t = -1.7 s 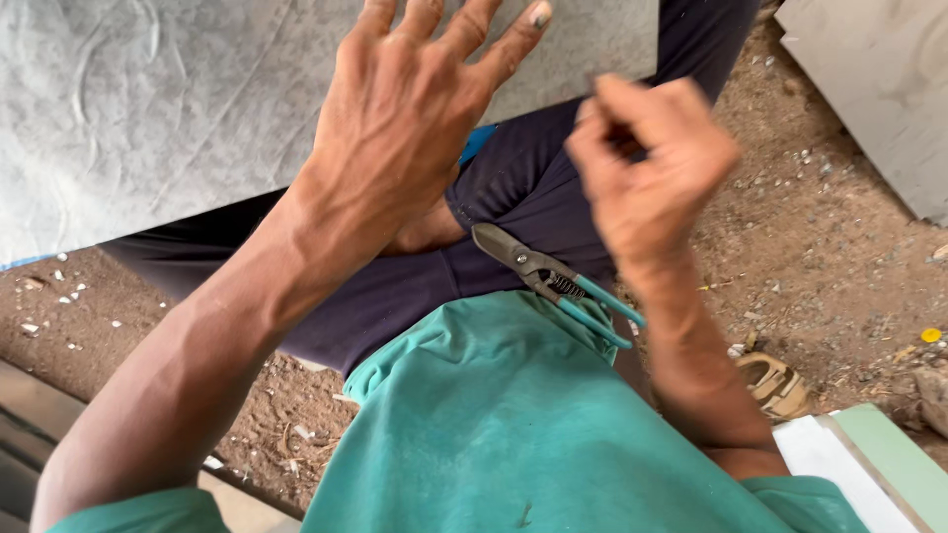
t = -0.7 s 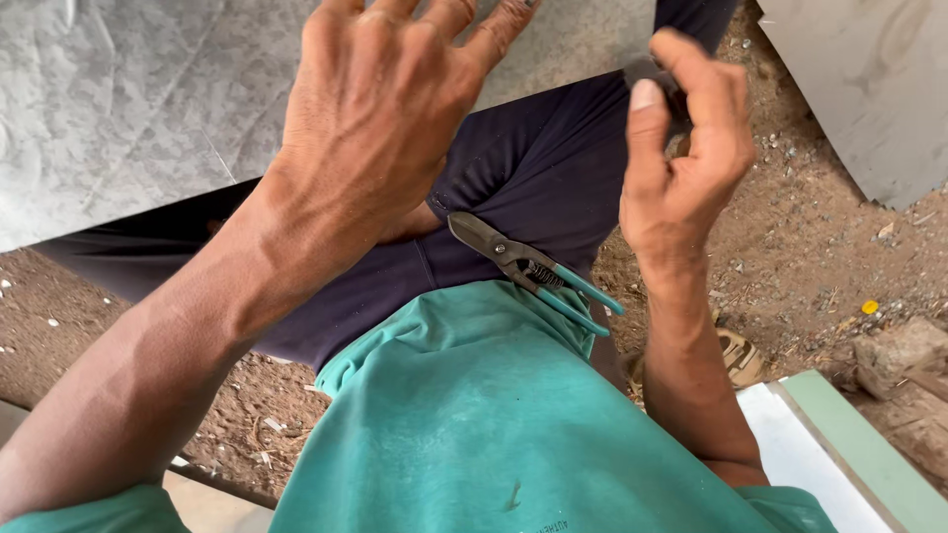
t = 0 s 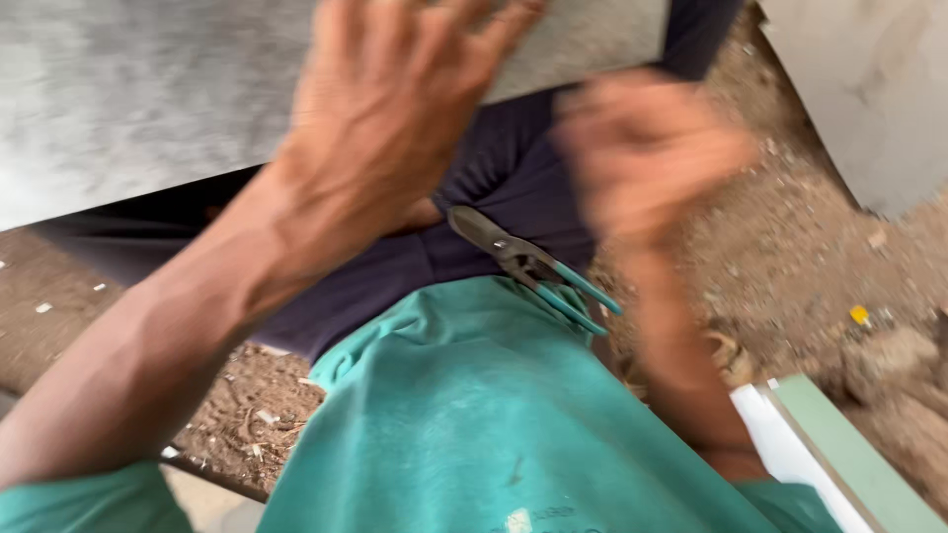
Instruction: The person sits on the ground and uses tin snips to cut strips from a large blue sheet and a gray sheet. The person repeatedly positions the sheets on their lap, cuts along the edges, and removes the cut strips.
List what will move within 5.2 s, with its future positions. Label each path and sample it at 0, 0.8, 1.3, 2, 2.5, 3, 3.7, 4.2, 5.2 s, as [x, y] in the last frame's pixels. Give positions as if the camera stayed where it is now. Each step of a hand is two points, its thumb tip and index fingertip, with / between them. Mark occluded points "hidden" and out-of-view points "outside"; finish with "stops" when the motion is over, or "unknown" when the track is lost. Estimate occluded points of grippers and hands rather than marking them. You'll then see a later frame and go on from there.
large galvanized metal sheet with blue edge: [252, 81] [255, 239] [218, 258] [206, 279] [272, 198] [265, 136] [282, 122] [267, 108] [193, 8]
tin snips with teal handles: [527, 262] [568, 307] [352, 236] [348, 226] [464, 189] [487, 179] [487, 166] [469, 127] [586, 122]
small dark notched metal gauge: [627, 106] [606, 128] stops
left hand: [433, 151]/outside [194, 277]/[208, 256] [248, 295]/[261, 261] [229, 296]/[237, 268] [248, 235]/[252, 198] [410, 106]/[421, 84] [417, 122]/[421, 113] [414, 134]/[424, 136] [456, 34]/[460, 10]
right hand: [602, 112]/[610, 107] [593, 311]/[584, 301] [477, 269]/[441, 243] [470, 262]/[453, 236] [556, 244]/[533, 222] [479, 289]/[457, 231] [467, 245]/[460, 234] [442, 211]/[452, 197] [534, 238]/[506, 179]

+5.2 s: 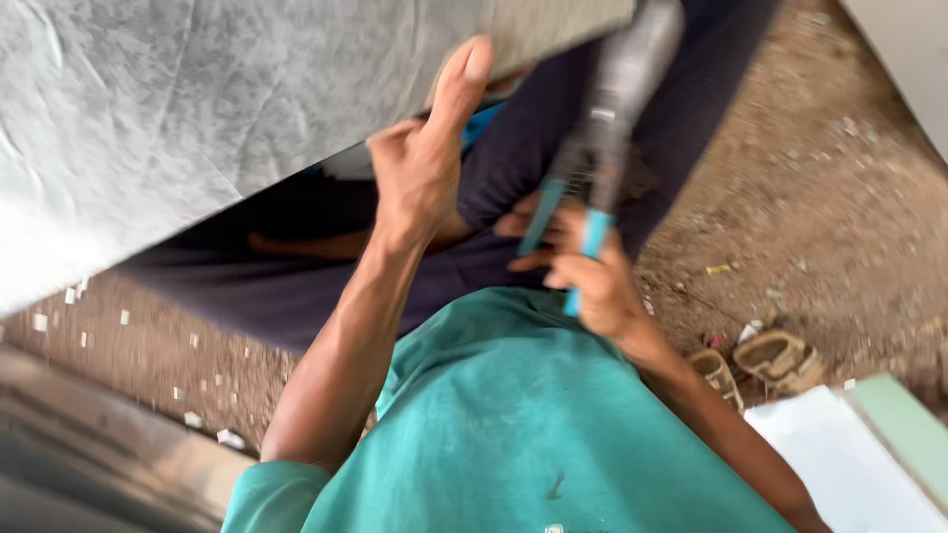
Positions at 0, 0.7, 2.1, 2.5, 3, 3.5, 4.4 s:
large galvanized metal sheet with blue edge: [222, 96] [235, 102] [288, 220] [340, 198] [253, 181] [289, 147] [242, 183]
tin snips with teal handles: [604, 155] [569, 131] [464, 223] [538, 215] [524, 191] [563, 161] [553, 136]
small gray metal offcut: hidden hidden [333, 270] [341, 254] [431, 163] hidden hidden
left hand: [467, 84]/[470, 54] [543, 59]/[548, 15] [347, 278]/[315, 247] [349, 264]/[334, 252] [413, 135]/[428, 116] [506, 119]/[486, 98] [358, 122]/[383, 104]
right hand: [558, 271]/[527, 212] [525, 250]/[507, 232] [508, 263]/[505, 252] [590, 257]/[578, 245] [543, 288]/[520, 259] [563, 257]/[548, 243] [607, 215]/[573, 193]

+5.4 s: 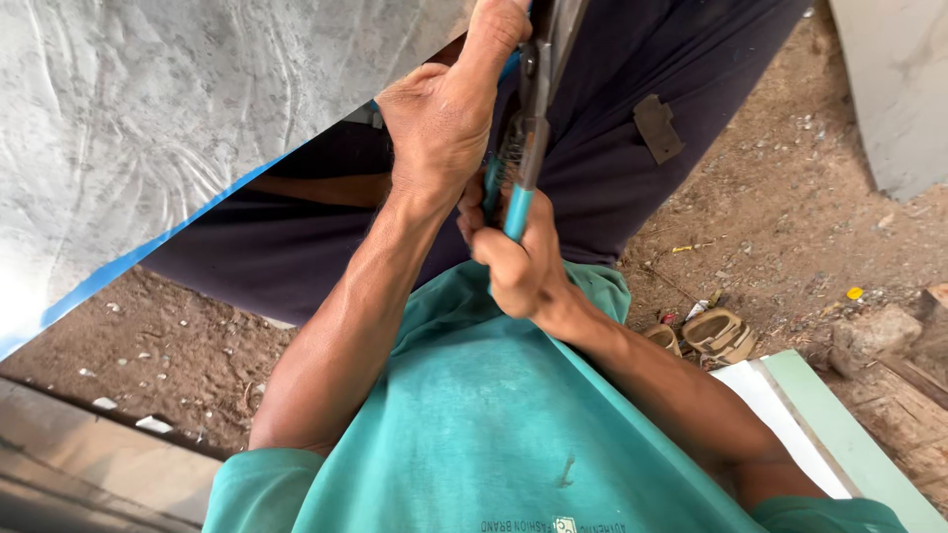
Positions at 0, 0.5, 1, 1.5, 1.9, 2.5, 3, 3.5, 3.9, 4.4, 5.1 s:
large galvanized metal sheet with blue edge: [178, 96] [167, 131] [160, 161] [76, 312] [100, 310] [63, 342] [48, 305] [142, 224] [126, 186] [82, 196] [161, 94]
tin snips with teal handles: [530, 126] [595, 159] [541, 172] [425, 248] [246, 271] [248, 244] [332, 202] [378, 183] [464, 160] [529, 303] [529, 303]
left hand: [505, 40]/[495, 92] outside/[522, 3] [192, 314]/[181, 233] [114, 291]/[114, 274] [101, 293]/[134, 260] [98, 297]/[133, 267] [170, 234]/[201, 210] [338, 130]/[347, 98] [299, 41]/[344, 34] [379, 72]/[366, 34] [247, 321]/[259, 312]
right hand: [484, 243]/[476, 219] [606, 243]/[597, 231] [573, 231]/[568, 220] [493, 270]/[475, 258] [411, 279]/[381, 248] [408, 233]/[394, 219] [465, 234]/[448, 222] [415, 277]/[417, 271] [565, 184]/[579, 171] [629, 192]/[651, 172] [617, 150]/[655, 119]

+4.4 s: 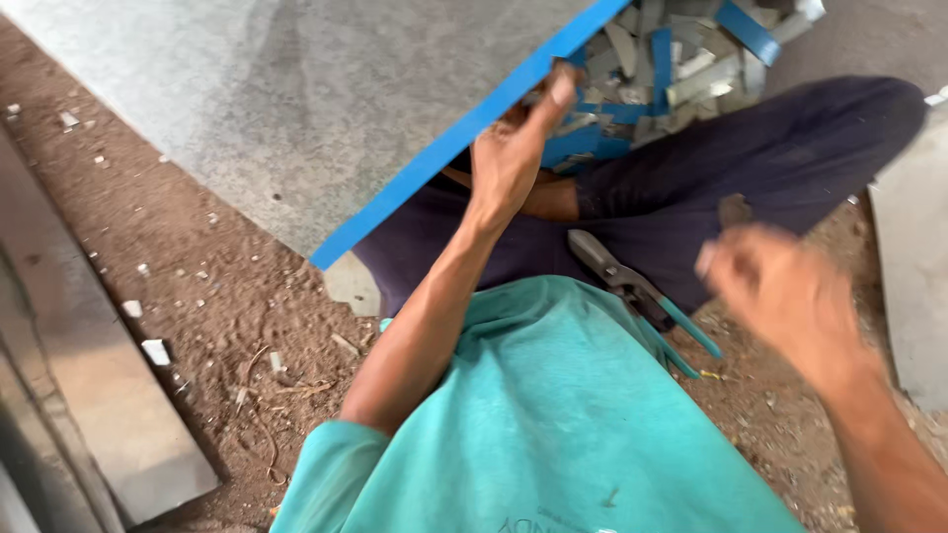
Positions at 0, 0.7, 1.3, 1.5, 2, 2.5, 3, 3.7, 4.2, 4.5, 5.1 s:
large galvanized metal sheet with blue edge: [318, 96] [436, 51] [518, 80] [501, 73] [470, 76] [482, 67] [477, 85] [603, 62] [628, 94] [634, 95] [363, 127]
tin snips with teal handles: [634, 290] [634, 290] [634, 290] [634, 290] [634, 290] [634, 290] [634, 290] [746, 304] [705, 259] [689, 259] [541, 250]
small dark notched metal gauge: [735, 212] [730, 212] [708, 151] [710, 140] [712, 126] [716, 110] [685, 194] [656, 274] stops
left hand: [571, 95]/[570, 71] [394, 224]/[393, 230] [596, 151]/[570, 205] [590, 142]/[583, 176] [571, 142]/[578, 183] [578, 135]/[566, 181] [584, 147]/[582, 160] [726, 150]/[719, 157] [696, 175]/[694, 170] [718, 168]/[721, 173] [376, 181]/[376, 191]
right hand: [708, 260]/[726, 258] [704, 231]/[741, 217] [711, 154]/[727, 139] [725, 142]/[728, 129] [714, 132]/[696, 124] [729, 106]/[734, 87] [673, 241]/[693, 219] [687, 365]/[674, 333] [674, 334]/[654, 301] [653, 339]/[635, 316] [569, 318]/[549, 292]

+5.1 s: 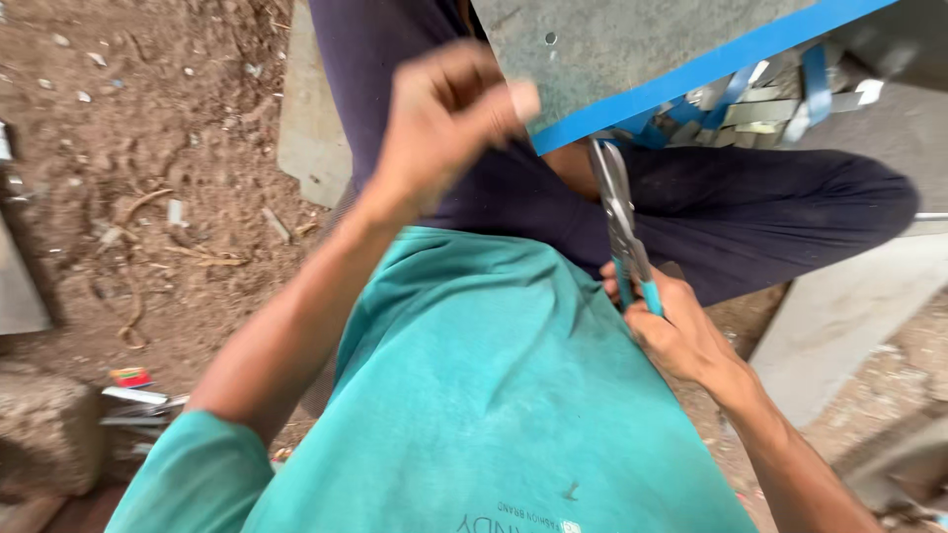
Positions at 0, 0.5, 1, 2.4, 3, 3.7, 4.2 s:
large galvanized metal sheet with blue edge: [637, 44] [513, 8] outside outside outside stops
tin snips with teal handles: [625, 237] [571, 187] [591, 177] [651, 335] stops
bunch of gray and blue metal strips: hidden hidden hidden hidden hidden [695, 29] [745, 155]
small blue-tipped metal offcut: hidden [516, 122] [549, 143] [564, 114] hidden hidden hidden
left hand: [523, 95]/[507, 103] [506, 113]/[510, 121] [534, 132]/[528, 146] [643, 42]/[604, 53] [702, 96]/[729, 42] [726, 65]/[729, 34] [756, 144]/[739, 118]
right hand: [633, 318]/[608, 279] [597, 273]/[581, 243] [600, 252]/[594, 241] [771, 88]/[829, 64] [764, 67]/[804, 47] [905, 120]/[899, 128] [806, 156]/[812, 136]

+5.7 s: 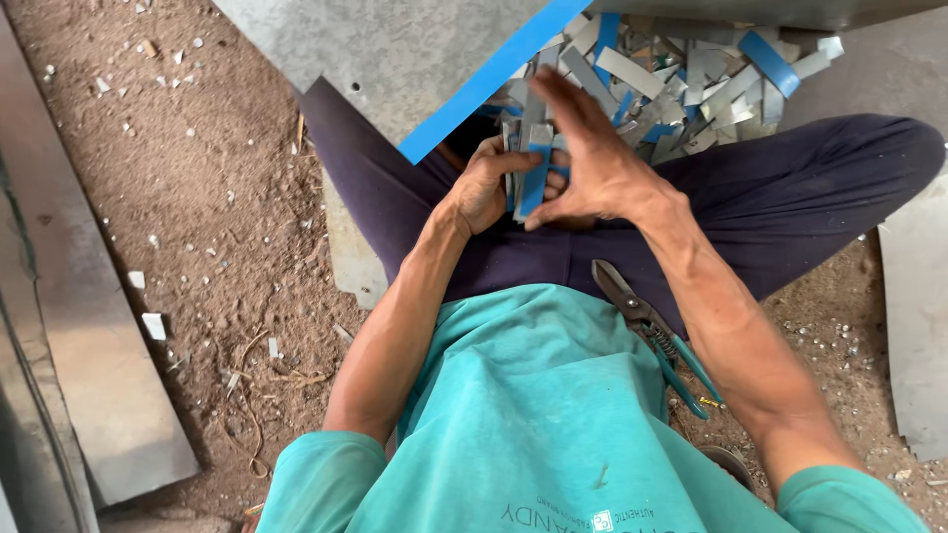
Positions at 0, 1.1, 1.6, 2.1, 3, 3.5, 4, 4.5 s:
bunch of gray and blue metal strips: [529, 166] [558, 163] [594, 128] [595, 130] [572, 142] [567, 140] [586, 134] [604, 125]
left hand: [538, 150]/[558, 136] [568, 126]/[587, 123] [593, 92]/[602, 100] [581, 93]/[589, 105] [575, 89]/[594, 110] [562, 77]/[590, 110] [575, 100]/[596, 106] [590, 106]/[598, 107]
right hand: [529, 218]/[534, 85] [538, 205]/[559, 92] [553, 177]/[623, 67] [554, 186]/[632, 72] [542, 200]/[614, 88] [539, 195]/[594, 85] [547, 183]/[627, 76] [567, 173]/[669, 75]

